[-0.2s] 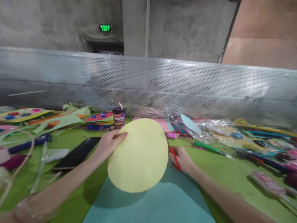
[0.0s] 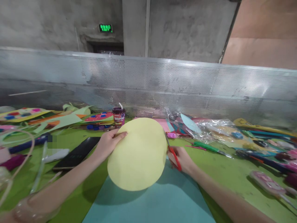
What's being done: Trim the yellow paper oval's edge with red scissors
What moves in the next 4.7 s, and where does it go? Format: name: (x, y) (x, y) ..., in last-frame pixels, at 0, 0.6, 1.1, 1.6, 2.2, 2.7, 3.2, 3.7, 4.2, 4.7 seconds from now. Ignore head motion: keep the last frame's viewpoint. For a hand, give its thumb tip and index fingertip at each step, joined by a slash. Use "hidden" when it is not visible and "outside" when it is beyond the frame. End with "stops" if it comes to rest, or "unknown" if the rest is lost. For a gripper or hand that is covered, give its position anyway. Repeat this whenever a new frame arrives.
yellow paper oval: (137, 154) (138, 156) (138, 157) (137, 156) (136, 158) (135, 159) (135, 161) (134, 162) (134, 165) (133, 167)
left hand: (127, 133)/(128, 133) (128, 134)/(128, 133) (128, 134)/(129, 134) (128, 133)/(128, 133) (129, 134)/(129, 134) (128, 135)/(129, 136) (129, 136)/(130, 137) (129, 137)/(130, 137) (129, 138)/(130, 138) (130, 139)/(130, 141)

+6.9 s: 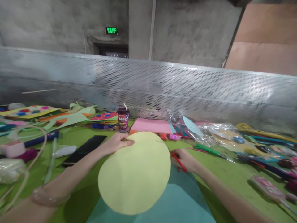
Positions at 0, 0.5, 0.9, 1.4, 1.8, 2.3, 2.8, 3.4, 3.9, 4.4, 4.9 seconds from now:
yellow paper oval: (135, 173) (134, 176) (134, 179) (132, 182) (131, 184) (130, 185) (130, 187) (130, 190) (129, 191) (129, 193) (128, 195)
red-handled scissors: (175, 158) (175, 159) (175, 159) (174, 159) (174, 160) (174, 161) (173, 161) (173, 163) stops
left hand: (136, 142)/(135, 146) (136, 145)/(131, 149) (136, 146)/(132, 149) (136, 147)/(135, 150) (137, 149)/(135, 152) (137, 150)/(134, 153) (137, 151)/(134, 154) (137, 153)/(132, 156) (138, 154)/(132, 156) (138, 155)/(131, 158) (138, 157)/(132, 160)
right hand: (172, 159)/(174, 164) (171, 160)/(173, 164) (171, 161)/(173, 165) (174, 162)/(175, 166) (174, 162)/(177, 166) (175, 163)/(177, 166) (175, 165)/(177, 167) stops

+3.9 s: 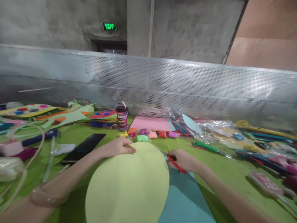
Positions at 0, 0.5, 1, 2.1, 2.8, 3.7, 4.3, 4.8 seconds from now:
yellow paper oval: (128, 188) (127, 190) (126, 192) (127, 194) (126, 196) (125, 197) stops
left hand: (136, 151)/(130, 154) (136, 153)/(130, 156) (136, 154)/(130, 157) (137, 158)/(135, 161) stops

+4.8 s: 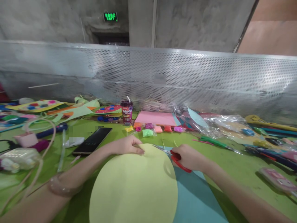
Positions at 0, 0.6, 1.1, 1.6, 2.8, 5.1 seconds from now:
yellow paper oval: (134, 189) (133, 190) (132, 190) (131, 189) (128, 193) hidden
red-handled scissors: (174, 157) (174, 157) (175, 157) (178, 156) (176, 161) (236, 187)
right hand: (177, 157)/(181, 162) (178, 157)/(181, 162) (178, 156)/(182, 161) (174, 159)/(180, 165) (178, 166)/(181, 169) (227, 176)/(222, 176)

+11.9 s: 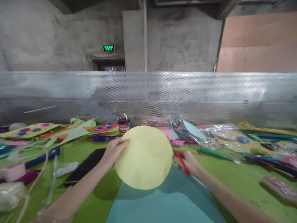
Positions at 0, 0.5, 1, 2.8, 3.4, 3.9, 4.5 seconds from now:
yellow paper oval: (144, 157) (144, 158) (146, 170) (150, 144) (144, 155) (147, 143) (148, 144)
red-handled scissors: (180, 159) (179, 158) (181, 150) (175, 162) (183, 153) (180, 154) (181, 154)
left hand: (131, 141)/(132, 138) (130, 141)/(131, 139) (135, 146)/(136, 143) (127, 137)/(137, 150) (134, 151)/(134, 151) (133, 142)/(134, 140) (133, 143)/(134, 141)
right hand: (174, 157)/(175, 161) (174, 158)/(175, 162) (172, 149)/(174, 156) (176, 158)/(171, 159) (175, 150)/(176, 150) (176, 154)/(179, 157) (176, 155)/(178, 158)

